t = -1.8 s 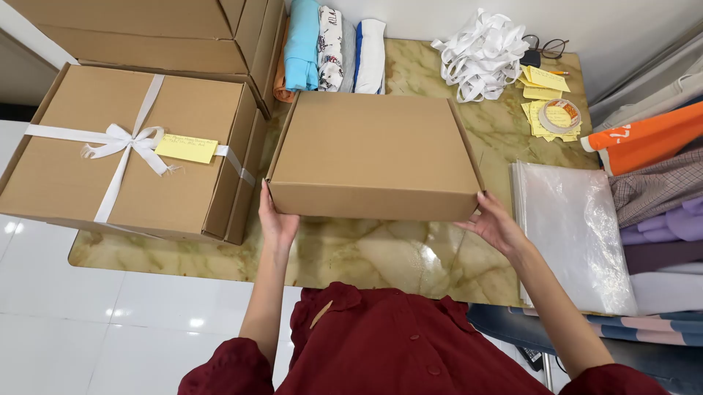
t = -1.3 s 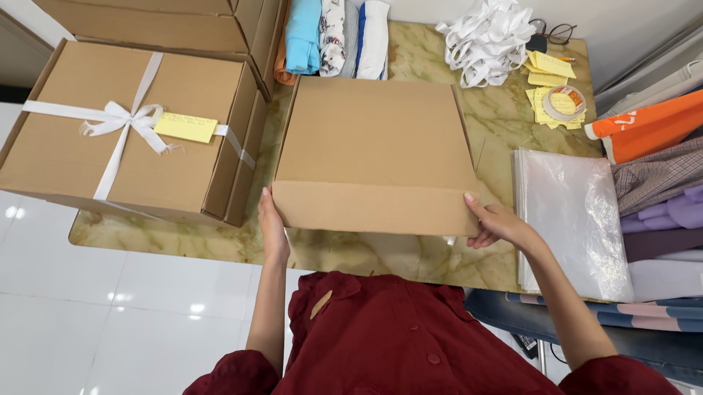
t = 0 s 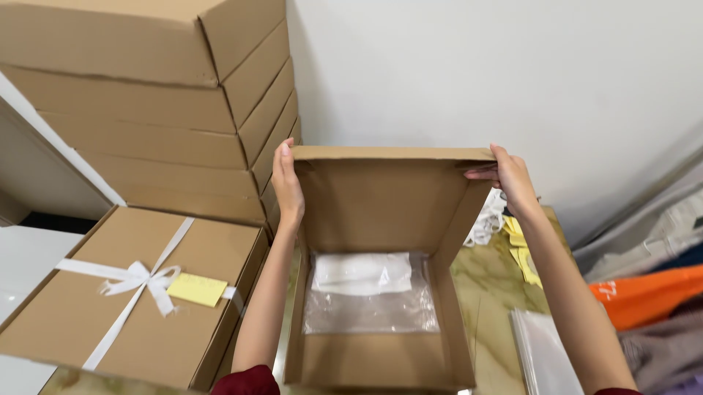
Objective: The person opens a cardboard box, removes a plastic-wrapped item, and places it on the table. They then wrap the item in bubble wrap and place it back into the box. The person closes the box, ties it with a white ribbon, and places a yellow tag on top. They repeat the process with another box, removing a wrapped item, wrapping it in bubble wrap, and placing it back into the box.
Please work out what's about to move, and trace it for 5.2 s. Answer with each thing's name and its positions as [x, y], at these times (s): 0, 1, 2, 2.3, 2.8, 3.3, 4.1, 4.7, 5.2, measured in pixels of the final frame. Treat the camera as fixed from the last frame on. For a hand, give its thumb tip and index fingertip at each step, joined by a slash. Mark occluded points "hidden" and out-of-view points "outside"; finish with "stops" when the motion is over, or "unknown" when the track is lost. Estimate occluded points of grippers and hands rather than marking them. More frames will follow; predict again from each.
clear plastic zip bag: [370, 298] [370, 298] [370, 298] [362, 296] [333, 304] [259, 314] [258, 312] [253, 312] [266, 298]
rolled white garment: [362, 273] [362, 273] [362, 273] [362, 273] [346, 312] [267, 322] [267, 322] [268, 313] [275, 300]
left hand: [284, 146]/[292, 137] [310, 188]/[309, 183] [362, 347]/[352, 314] [355, 324]/[358, 307] [321, 268]/[326, 261] [249, 288]/[254, 278] [326, 330]/[324, 306] [283, 304]/[278, 300] [280, 314]/[284, 314]
right hand: [493, 146]/[479, 161] [465, 204]/[461, 198] [449, 324]/[442, 308] [449, 320]/[440, 308] [452, 320]/[446, 301] [452, 319]/[445, 300] [453, 321]/[444, 303] stops

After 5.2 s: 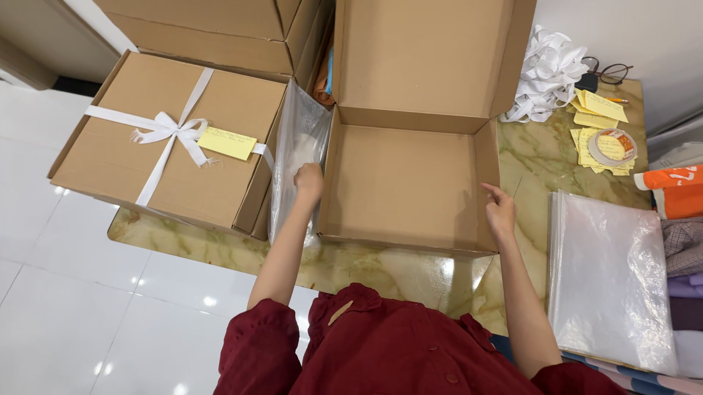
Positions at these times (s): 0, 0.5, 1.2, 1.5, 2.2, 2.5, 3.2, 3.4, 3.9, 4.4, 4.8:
plain brown cardboard mailer box: [412, 143] [414, 130] [412, 136] [409, 176] [428, 198] [429, 192] [426, 198] [424, 199] [424, 191] stops
rolled white garment: [305, 165] [300, 173] [291, 186] stops
left hand: [310, 181]/[315, 180] [340, 83]/[325, 91] [332, 120]/[327, 113] [331, 140]/[332, 133] [368, 134]/[367, 123] [367, 153]/[369, 134] [340, 203]/[333, 209] [339, 204]/[332, 211] [340, 200]/[333, 214] [330, 207]/[331, 203] [330, 209]/[333, 206]
right hand: [490, 199]/[480, 184] [487, 194]/[481, 176] [477, 194]/[474, 182] [526, 181]/[517, 169] [507, 191]/[507, 176] [501, 195]/[501, 179] [503, 244]/[498, 246] [505, 241]/[499, 247] [510, 242]/[512, 256] [511, 259]/[514, 244] [464, 270]/[505, 248]

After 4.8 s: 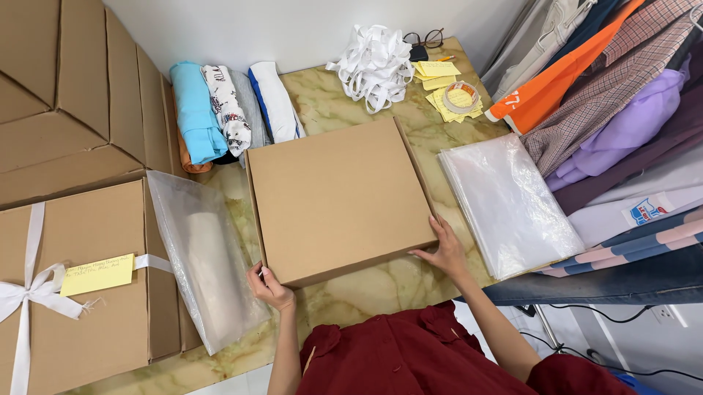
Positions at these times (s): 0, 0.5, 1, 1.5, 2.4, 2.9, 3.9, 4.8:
plain brown cardboard mailer box: [341, 200] [343, 202] [348, 205] [352, 160] outside hidden hidden hidden
left hand: [261, 268]/[264, 262] [263, 264]/[262, 261] [279, 237]/[273, 249] [259, 240]/[244, 233] outside unknown
right hand: [410, 252]/[430, 216] [448, 211]/[438, 211] [429, 202]/[428, 208] [462, 173]/[447, 172] [307, 12]/[290, 4] unknown

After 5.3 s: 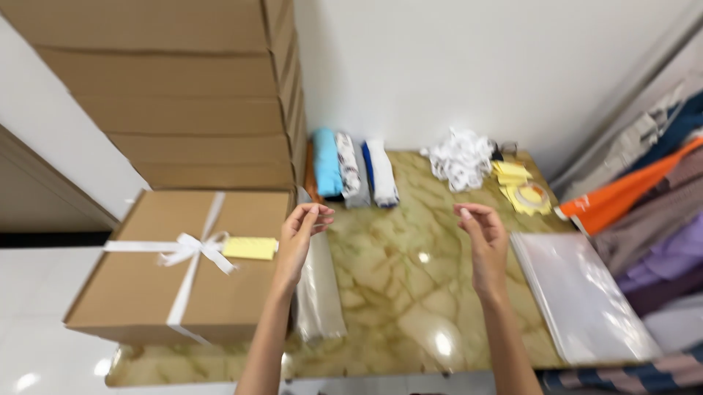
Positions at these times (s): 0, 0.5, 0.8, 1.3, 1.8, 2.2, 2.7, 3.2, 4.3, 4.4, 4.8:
clear plastic zip bag: [319, 280] [319, 280] [319, 280] [317, 249] [395, 238] [432, 255] [435, 264] [429, 250] [440, 240] stops
rolled white garment: [315, 291] [311, 270] [309, 259] [305, 242] [334, 268] [359, 266] [355, 269] [352, 260] [359, 257] stops
left hand: [314, 207]/[326, 210] [321, 248]/[329, 249] [315, 242]/[299, 228] [314, 246]/[318, 251] [380, 235]/[378, 241] [436, 260]/[421, 256] [432, 271]/[416, 256] [386, 255]/[372, 249] [455, 253]/[458, 255] [457, 257]/[458, 253] [456, 260]/[458, 265]
right hand: [466, 213]/[464, 206] [413, 239]/[415, 235] [370, 235]/[371, 233] [321, 245]/[324, 261] [427, 241]/[424, 243] [471, 237]/[467, 241] [487, 275]/[482, 268] [481, 251]/[474, 251] [463, 243]/[465, 261] [457, 246]/[461, 264] [454, 256]/[460, 265]

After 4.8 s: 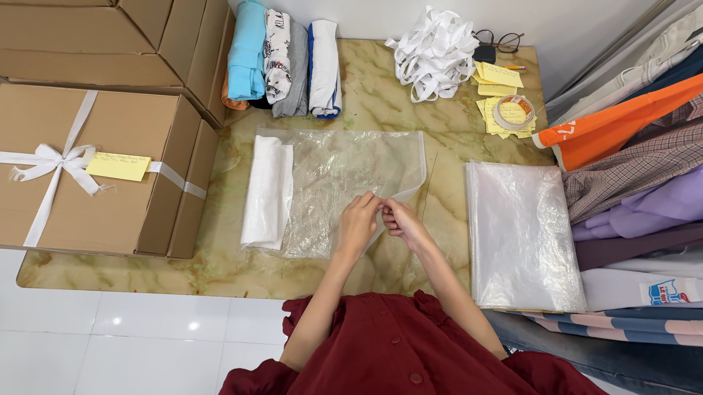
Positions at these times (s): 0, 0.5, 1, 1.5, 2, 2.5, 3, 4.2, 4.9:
clear plastic zip bag: [335, 192] [335, 193] [332, 190] [324, 189] [315, 195] [309, 201] [327, 199] [348, 188] [387, 201]
rolled white garment: [267, 192] [267, 192] [267, 192] [267, 192] [264, 193] [264, 197] [264, 197] [275, 193] [309, 193]
left hand: [379, 205]/[380, 211] [373, 210]/[380, 213] [401, 204]/[392, 199] [384, 190]/[379, 199] [364, 190]/[362, 203] [371, 176]/[386, 178] [400, 198]/[400, 210] [364, 181]/[371, 181] [312, 192]/[302, 195]
right hand: [379, 200]/[384, 210] [382, 203]/[381, 210] [408, 170]/[407, 178] [382, 170]/[383, 179] [385, 110]/[381, 125] [372, 175]/[373, 182] [404, 193]/[401, 194] [329, 185]/[319, 186] [322, 188]/[337, 178]

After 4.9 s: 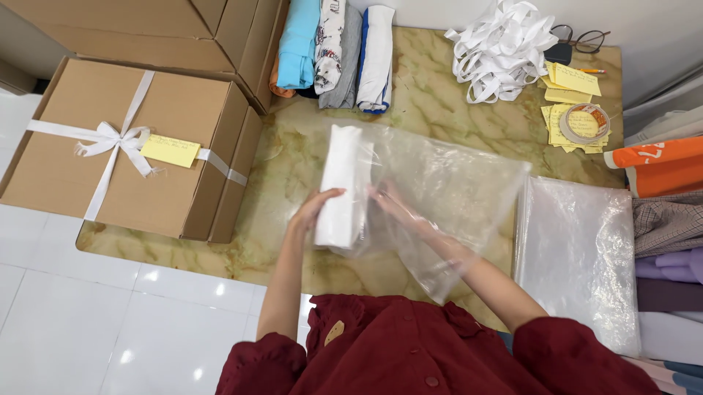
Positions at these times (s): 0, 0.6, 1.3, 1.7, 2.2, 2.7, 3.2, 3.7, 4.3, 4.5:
clear plastic zip bag: [423, 203] [493, 214] [479, 219] [431, 214] [398, 200] [378, 199] [378, 199] [378, 199] [385, 192] [385, 190]
rolled white garment: [344, 187] [389, 177] [405, 183] [458, 190] [527, 211] [474, 153] [381, 49] [351, 33] stops
left hand: [348, 188]/[337, 189] [393, 187]/[380, 166] [371, 153]/[382, 171] [322, 155]/[334, 163] [304, 156]/[304, 162] [388, 165]/[381, 160] [394, 76]/[375, 71] [359, 62]/[334, 57] [340, 137]/[327, 121] [334, 138]/[322, 116]
right hand: [359, 185]/[374, 174] [397, 161]/[400, 164] [404, 164]/[400, 165] [477, 169]/[472, 174] [502, 209]/[528, 189] [464, 135]/[488, 135] [423, 102]/[417, 101] [466, 147]/[460, 146] [447, 153]/[458, 135] [442, 156]/[451, 137]

